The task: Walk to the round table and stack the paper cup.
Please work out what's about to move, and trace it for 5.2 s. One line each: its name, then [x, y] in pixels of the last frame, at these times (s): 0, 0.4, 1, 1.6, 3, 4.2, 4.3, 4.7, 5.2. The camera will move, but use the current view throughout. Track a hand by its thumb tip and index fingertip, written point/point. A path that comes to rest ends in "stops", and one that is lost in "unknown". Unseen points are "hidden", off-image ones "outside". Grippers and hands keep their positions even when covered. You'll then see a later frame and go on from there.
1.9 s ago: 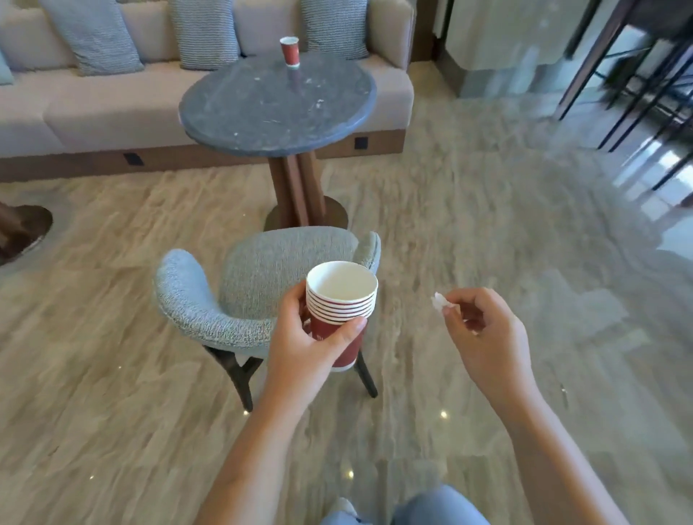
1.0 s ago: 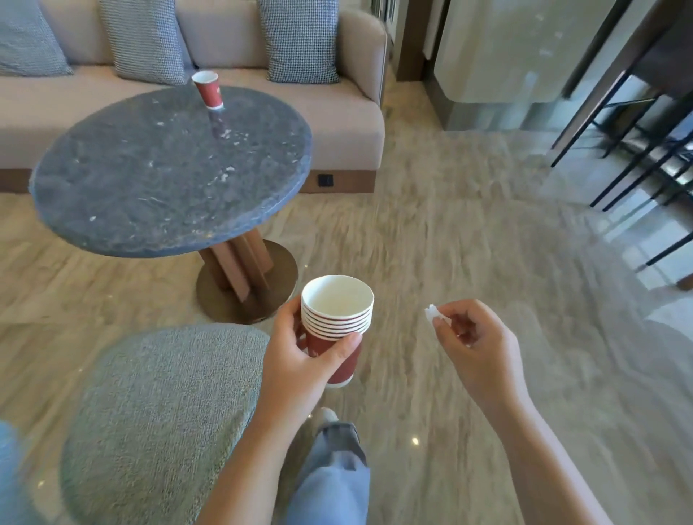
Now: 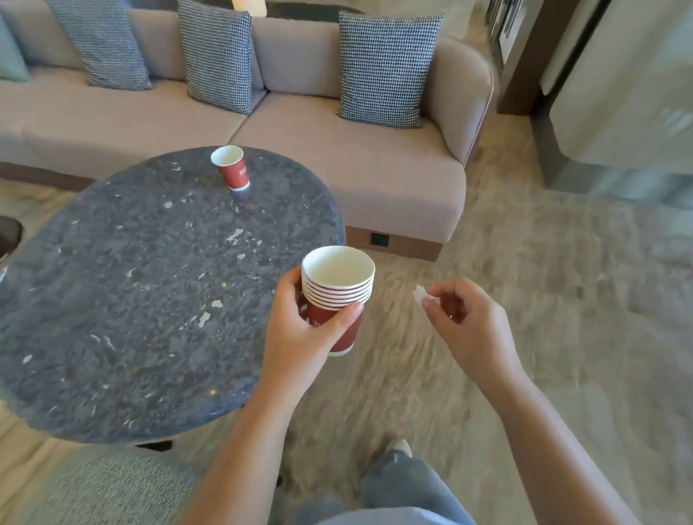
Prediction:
stack of red paper cups: [337, 300] [315, 239] [207, 178] [189, 184] [214, 179] [218, 181] [219, 181] [218, 169] [223, 167]
crumpled white tissue: [422, 294] [394, 228] [277, 170] [258, 188] [264, 192] stops
red paper cup: [232, 168] [232, 168] [232, 168] [232, 168] [231, 168] [209, 141] [213, 147] [216, 157] [223, 158]
left hand: [361, 309]/[321, 269] [337, 239]/[297, 220] [225, 172]/[188, 171] [204, 171]/[163, 190] [229, 173]/[192, 180] [240, 178]/[198, 176] [242, 176]/[199, 175] [242, 165]/[199, 157] [248, 163]/[202, 165]
right hand: [422, 300]/[426, 297] [398, 233]/[394, 223] [280, 174]/[278, 167] [258, 188]/[259, 187] [232, 170]/[223, 149] [219, 127]/[199, 120] [221, 134]/[200, 128] [224, 145]/[203, 143] [237, 151]/[210, 147]

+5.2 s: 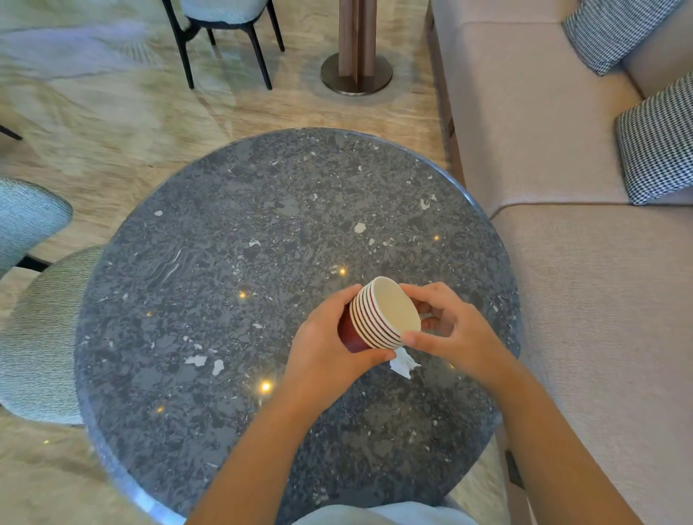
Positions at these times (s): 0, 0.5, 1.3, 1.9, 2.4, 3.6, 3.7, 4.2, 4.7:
stack of red paper cups: [371, 317] [335, 326] [233, 376] outside outside outside outside outside outside
crumpled white tissue: [403, 364] [403, 364] [357, 363] [43, 466] outside outside outside outside outside
left hand: [396, 357]/[365, 283] [358, 361]/[323, 300] [269, 401]/[215, 359] outside outside outside outside outside outside
right hand: [399, 338]/[394, 285] [391, 353]/[394, 320] [359, 364]/[355, 366] [54, 461]/[48, 465] outside outside outside outside outside

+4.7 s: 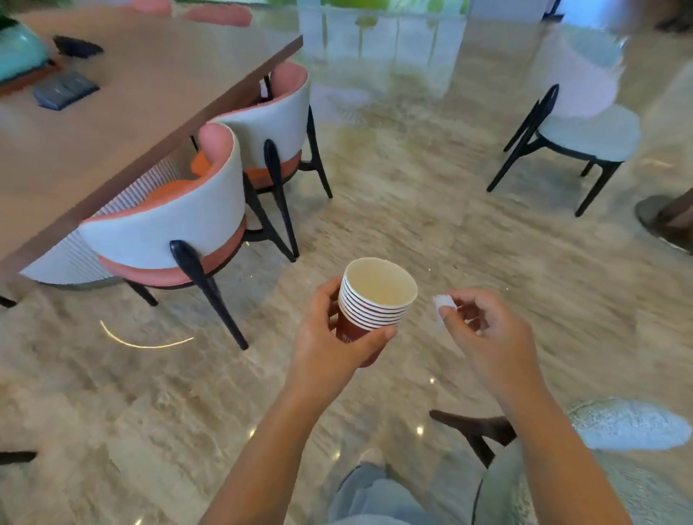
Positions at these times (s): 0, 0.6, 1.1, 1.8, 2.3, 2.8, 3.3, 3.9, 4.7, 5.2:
stack of red paper cups: [372, 306] [512, 187] [547, 109] outside outside outside outside outside outside outside
crumpled white tissue: [444, 303] [573, 199] [589, 124] outside outside outside outside outside outside outside
left hand: [397, 334]/[355, 279] [521, 205]/[507, 172] [550, 121]/[551, 99] outside outside outside outside outside outside outside
right hand: [436, 305]/[439, 304] [560, 221]/[567, 210] [579, 152]/[584, 137] outside outside outside outside outside outside outside

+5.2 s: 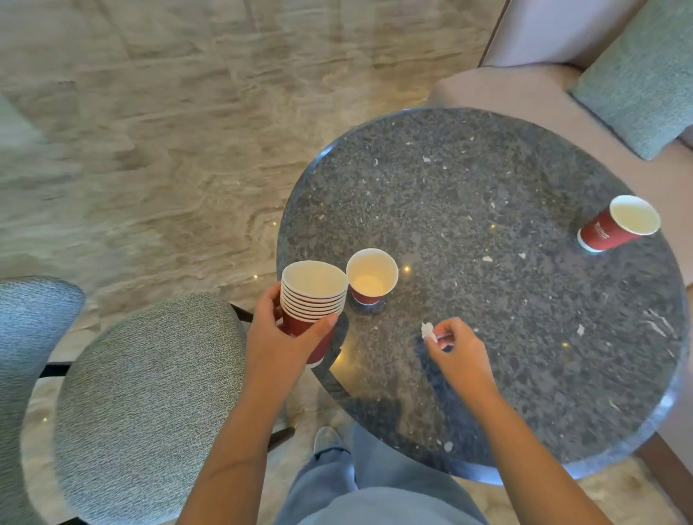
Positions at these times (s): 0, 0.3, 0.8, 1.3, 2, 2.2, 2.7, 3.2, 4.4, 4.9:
stack of red paper cups: [312, 307] [297, 301] [288, 291] [294, 290] [304, 296] [305, 299] [310, 315] [359, 350] [581, 246] [560, 234]
red paper cup: [371, 277] [371, 277] [372, 276] [379, 262] [359, 255] [348, 268] [338, 299] [384, 337] hidden hidden
left hand: [334, 320]/[290, 280] [320, 310]/[276, 277] [316, 308]/[275, 273] [320, 314]/[280, 271] [327, 326]/[291, 261] [331, 332]/[294, 262] [340, 353]/[298, 280] [382, 395]/[355, 317] [600, 264]/[566, 218] [577, 251]/[544, 211]
right hand: [424, 333]/[433, 336] [409, 298]/[424, 280] [351, 294]/[383, 244] [369, 273]/[393, 232] [366, 265]/[378, 218] [353, 280]/[358, 235] [332, 320]/[332, 274] [376, 363]/[384, 314] [642, 255]/[665, 234] [610, 227]/[650, 206]

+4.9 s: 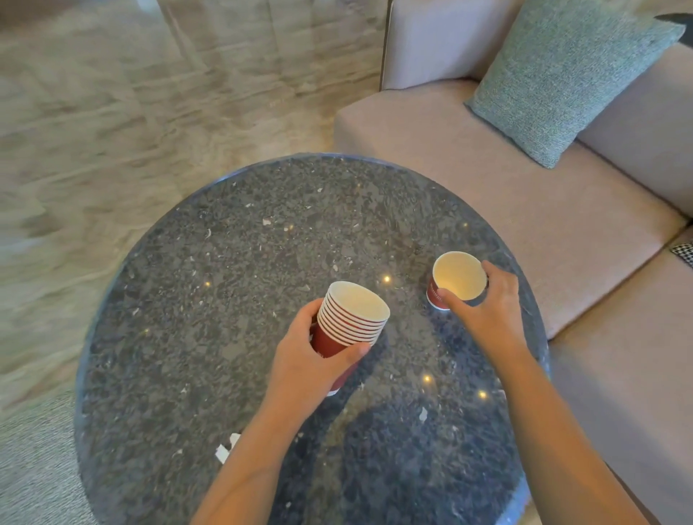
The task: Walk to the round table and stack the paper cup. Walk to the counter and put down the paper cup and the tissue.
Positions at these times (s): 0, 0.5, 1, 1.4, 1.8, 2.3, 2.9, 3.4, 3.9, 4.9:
stack of red paper cups: [348, 327] [342, 342] [348, 374] [348, 377] [348, 380] [358, 393] [332, 432] [214, 487] [72, 508] outside
crumpled white tissue: [227, 448] [227, 448] [227, 448] [227, 448] [227, 448] [227, 448] [227, 448] [227, 448] [227, 448] [229, 481]
red paper cup: [456, 280] [451, 291] [439, 345] [433, 333] [402, 356] [392, 371] [359, 415] hidden hidden hidden
left hand: [366, 347]/[332, 299] [364, 361]/[332, 318] [367, 396]/[337, 349] [364, 411]/[332, 339] [367, 418]/[337, 342] [383, 434]/[352, 352] [351, 486]/[316, 385] outside/[202, 450] outside/[58, 478] outside
right hand: [437, 291]/[482, 259] [434, 299]/[475, 267] [435, 354]/[466, 320] [446, 351]/[474, 312] [405, 382]/[432, 331] [397, 404]/[402, 346] [353, 464]/[361, 386] outside/[263, 438] [229, 482]/[244, 445] [226, 477]/[230, 460]

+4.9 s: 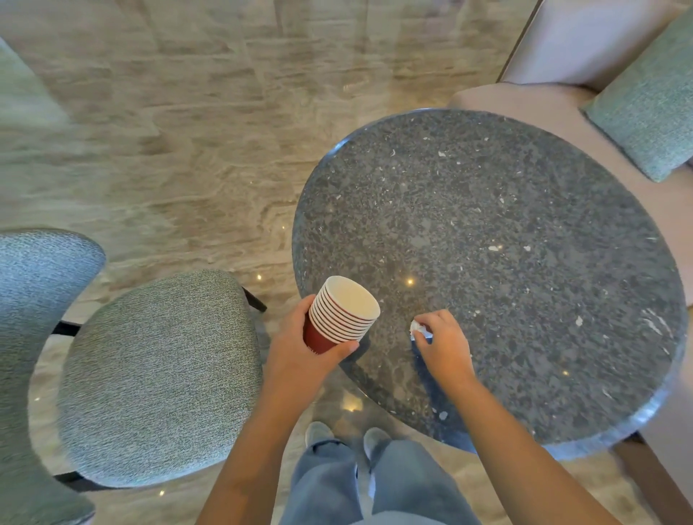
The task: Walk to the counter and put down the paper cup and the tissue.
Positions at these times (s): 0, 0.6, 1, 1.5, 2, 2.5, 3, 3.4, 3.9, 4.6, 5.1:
stack of red paper cups: [339, 315] [363, 351] [322, 388] outside outside outside outside outside outside outside outside
crumpled white tissue: [419, 331] [422, 339] [406, 347] [276, 436] outside outside outside outside outside outside outside
left hand: [357, 345]/[329, 299] [390, 377]/[353, 341] [359, 411]/[293, 379] outside outside outside outside outside outside outside outside
right hand: [418, 327]/[416, 319] [417, 335]/[419, 339] [403, 344]/[405, 348] [277, 429]/[269, 431] outside outside outside outside outside outside outside

